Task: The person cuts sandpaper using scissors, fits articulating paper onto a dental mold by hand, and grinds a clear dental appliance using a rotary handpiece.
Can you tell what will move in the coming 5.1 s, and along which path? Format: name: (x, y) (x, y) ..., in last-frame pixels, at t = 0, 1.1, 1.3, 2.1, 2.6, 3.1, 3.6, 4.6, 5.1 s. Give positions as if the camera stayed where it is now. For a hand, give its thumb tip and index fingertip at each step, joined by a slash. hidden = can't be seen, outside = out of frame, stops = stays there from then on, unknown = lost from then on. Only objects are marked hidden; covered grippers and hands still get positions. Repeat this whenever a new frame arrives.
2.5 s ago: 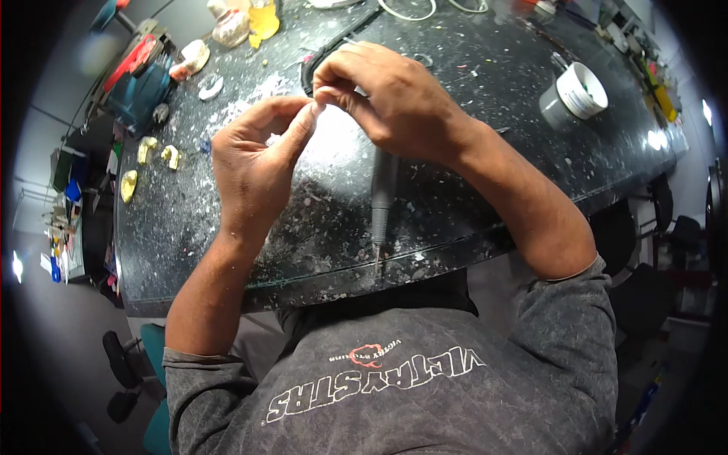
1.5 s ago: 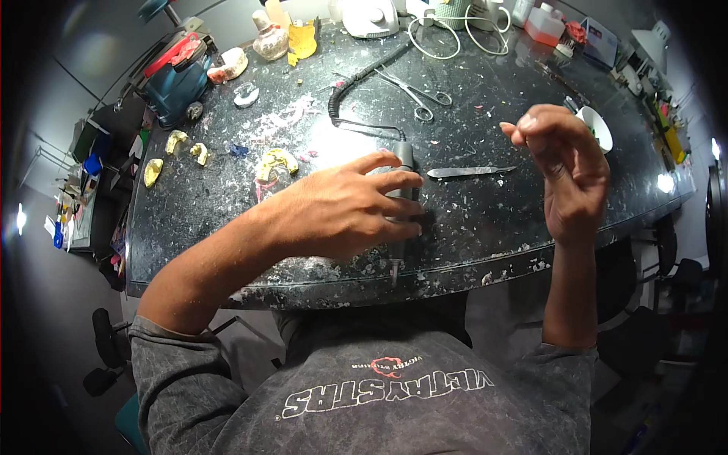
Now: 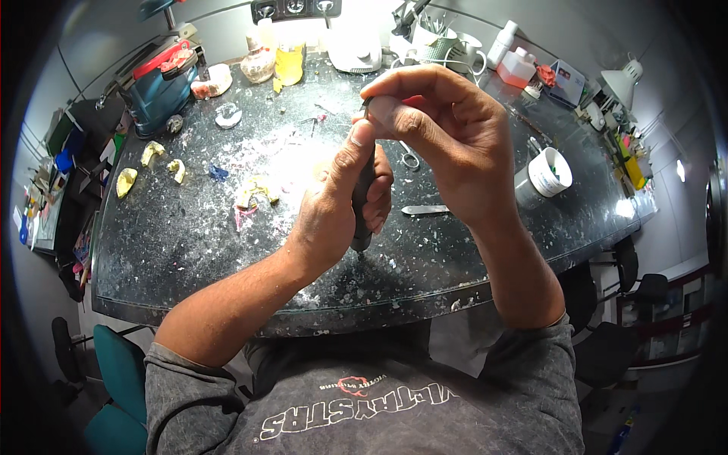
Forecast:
grey rotary handpiece: (363, 193) (369, 203) (373, 212) (466, 194) (424, 183) (369, 138) (326, 154) (336, 169) (355, 191)
small sandpaper strip: (366, 110) (380, 116) (389, 123) (493, 228) (458, 251) (425, 50) (338, 48) hidden hidden
left hand: (348, 117)/(368, 190) (360, 125)/(378, 196) (370, 132)/(386, 200) (439, 229)/(482, 157) (258, 138)/(259, 101) (380, 181)/(367, 173) (355, 229)/(339, 230) (359, 184)/(383, 199) (212, 153)/(210, 140)
right hand: (393, 108)/(376, 90) (400, 120)/(396, 111) (407, 136)/(404, 120) (510, 139)/(400, 156) (403, 181)/(423, 202) (472, 87)/(414, 116) (341, 202)/(291, 180) (422, 135)/(421, 120) (358, 202)/(375, 185)

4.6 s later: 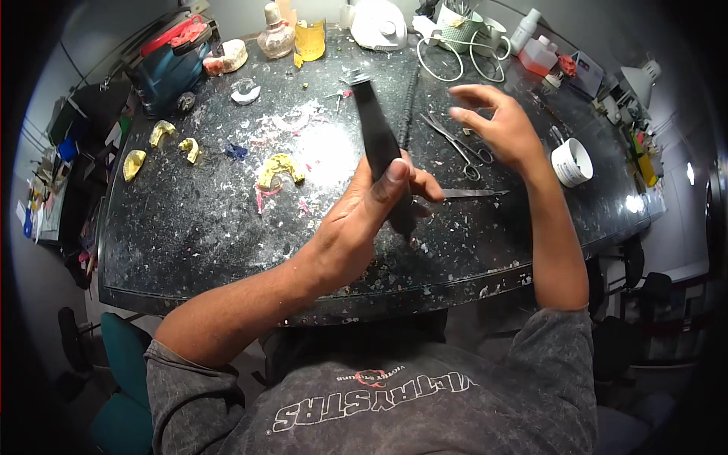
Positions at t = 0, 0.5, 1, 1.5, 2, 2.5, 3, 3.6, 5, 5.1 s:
grey rotary handpiece: (381, 148) (387, 172) (409, 192) stops
yellow dental arch mold: (279, 168) (279, 168) (279, 168) (284, 183) (353, 130) (344, 164) (371, 181) (355, 166) (368, 181) (341, 162)
blue articulating paper: (237, 150) (237, 150) (237, 150) (269, 129) (311, 104) (337, 138) (338, 173) (364, 175) (354, 161) (321, 147)
left hand: (405, 165)/(424, 182) (230, 129)/(228, 116) (233, 141)/(230, 137) (271, 182)/(265, 174) (345, 113)/(359, 116) (342, 151)/(343, 144) (339, 142)/(387, 154) (313, 129)/(385, 145) (331, 169)/(370, 154) (306, 158)/(346, 136)
right hand: (458, 117)/(454, 101) (391, 183)/(407, 165) (301, 125)/(306, 120) (277, 142)/(281, 133) (378, 104)/(373, 94) (389, 146)/(373, 131) (379, 170)/(367, 150) (384, 174)/(377, 149) (365, 173)/(347, 141) (369, 132)/(359, 111)

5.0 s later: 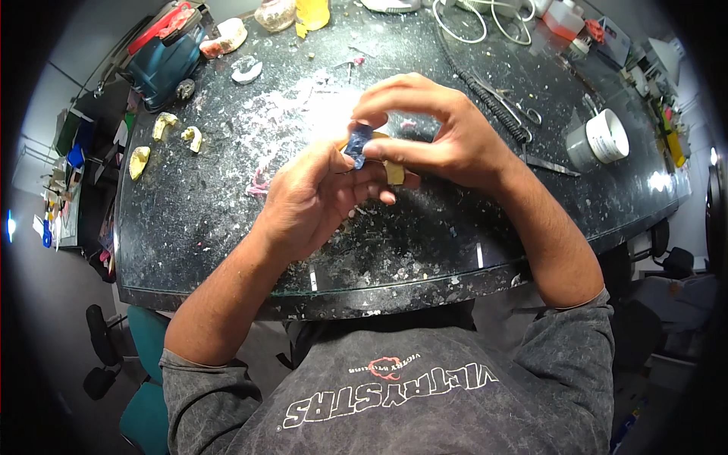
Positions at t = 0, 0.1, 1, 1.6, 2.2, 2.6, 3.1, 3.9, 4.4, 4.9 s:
yellow dental arch mold: (384, 159) (353, 138) (292, 94) (349, 144) (351, 150) (351, 151) (347, 153) (363, 149) (361, 143) (351, 133)
blue articulating paper: (358, 144) (323, 129) (258, 98) (319, 124) (329, 136) (327, 138) (344, 152) (331, 137) (338, 126) (328, 123)
clear dental appliance: hidden hidden (336, 25) (322, 132) (329, 137) (328, 136) (385, 85) (402, 113) (402, 113) (362, 81)
left hand: (340, 148)/(385, 127) (311, 138)/(357, 108) (251, 106)/(286, 74) (304, 127)/(340, 96) (331, 145)/(345, 103) (329, 160)/(337, 105) (332, 142)/(349, 123) (298, 123)/(342, 125) (310, 135)/(359, 124) (313, 135)/(357, 122)
right hand: (380, 150)/(357, 114) (383, 102)/(370, 78) (343, 29)/(344, 20) (350, 120)/(353, 107) (356, 128)/(361, 117) (352, 130)/(361, 121) (390, 87)/(374, 75) (348, 124)/(354, 122) (354, 114)/(356, 121) (370, 89)/(346, 79)

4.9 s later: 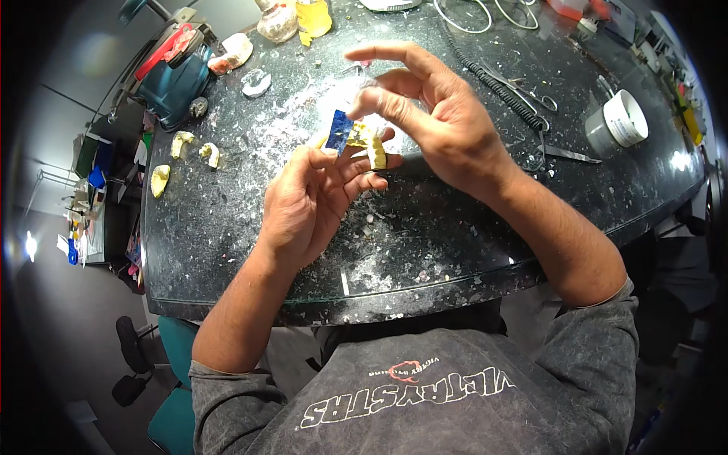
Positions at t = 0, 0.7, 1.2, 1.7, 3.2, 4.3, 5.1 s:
yellow dental arch mold: (364, 139) (370, 156) (363, 139) (366, 132) (384, 161) (369, 154) (372, 146)
blue articulating paper: (338, 132) (341, 146) (325, 125) (335, 132) (347, 155) (331, 131) (351, 143)
clear dental appliance: (366, 86) (343, 147) (329, 122) (338, 118) hidden (340, 125) (381, 81)
left hand: (325, 144)/(369, 127) (327, 149)/(370, 128) (323, 128)/(339, 92) (316, 129)/(339, 164) (331, 137)/(325, 188) (291, 124)/(371, 127) (311, 142)/(371, 139)
right hand: (374, 94)/(351, 86) (364, 131)/(365, 126) (352, 121)/(356, 138) (358, 108)/(366, 151) (349, 125)/(373, 170) (367, 126)/(358, 98) (373, 132)/(389, 125)

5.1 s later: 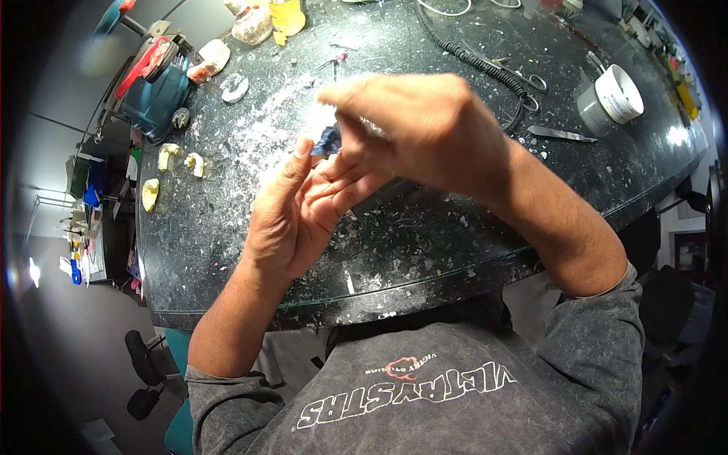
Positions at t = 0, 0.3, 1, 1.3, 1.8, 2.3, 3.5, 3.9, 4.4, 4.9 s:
yellow dental arch mold: (349, 143) (350, 140) (356, 152) (351, 155) (355, 157) (352, 158) (339, 150) (340, 153) (348, 153) (316, 121)
blue articulating paper: (326, 142) (316, 137) (326, 143) (313, 149) (327, 149) (323, 146) (307, 139) (308, 143) (309, 140) (281, 129)
clear dental appliance: (351, 75) (366, 58) (378, 94) (383, 110) (388, 110) (386, 114) (314, 150) (316, 150) (321, 136) (321, 142)
left hand: (284, 145)/(347, 135) (283, 133)/(358, 120) (296, 141)/(360, 124) (282, 140)/(360, 127) (298, 151)/(366, 139) (296, 153)/(366, 136) (276, 159)/(331, 139) (285, 160)/(333, 132) (315, 142)/(348, 128) (277, 132)/(307, 93)
right hand: (347, 129)/(362, 120) (371, 74)/(376, 49) (343, 132)/(337, 124) (339, 135)/(334, 125) (339, 130)/(333, 116) (350, 139)/(341, 119) (355, 136)/(332, 118) (344, 135)/(342, 121) (345, 138)/(344, 123) (333, 115)/(324, 141)

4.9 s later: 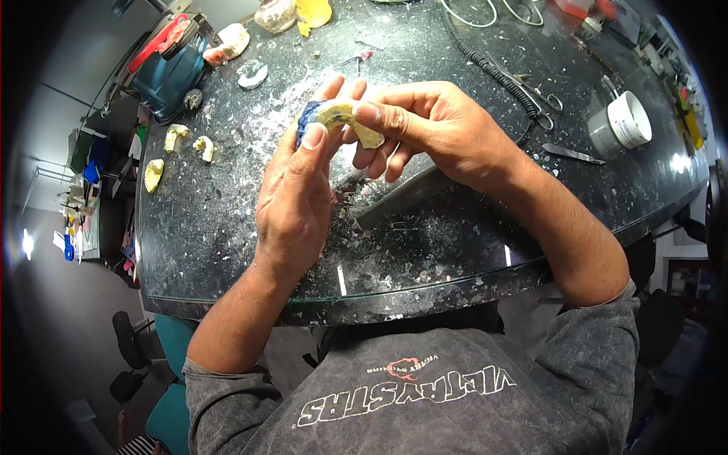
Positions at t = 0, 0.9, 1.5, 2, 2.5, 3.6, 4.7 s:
yellow dental arch mold: (345, 115) (376, 153) (377, 129) (373, 134) (390, 152) (359, 137) (338, 121)
blue articulating paper: (307, 119) (346, 134) (349, 134) (344, 147) (365, 113) hidden hidden
clear dental appliance: (346, 137) (346, 150) (344, 150) (348, 156) (375, 119) (344, 125) hidden
left hand: (306, 121)/(336, 86) (356, 163)/(346, 143) (359, 161)/(342, 136) (352, 167)/(339, 146) (342, 135)/(381, 131) (324, 120)/(380, 126) (289, 110)/(348, 112)
right hand: (366, 111)/(349, 136) (369, 132)/(359, 132) (379, 159)/(359, 112) (371, 160)/(353, 117) (394, 117)/(385, 102) (366, 143)/(351, 110) (380, 103)/(373, 79)

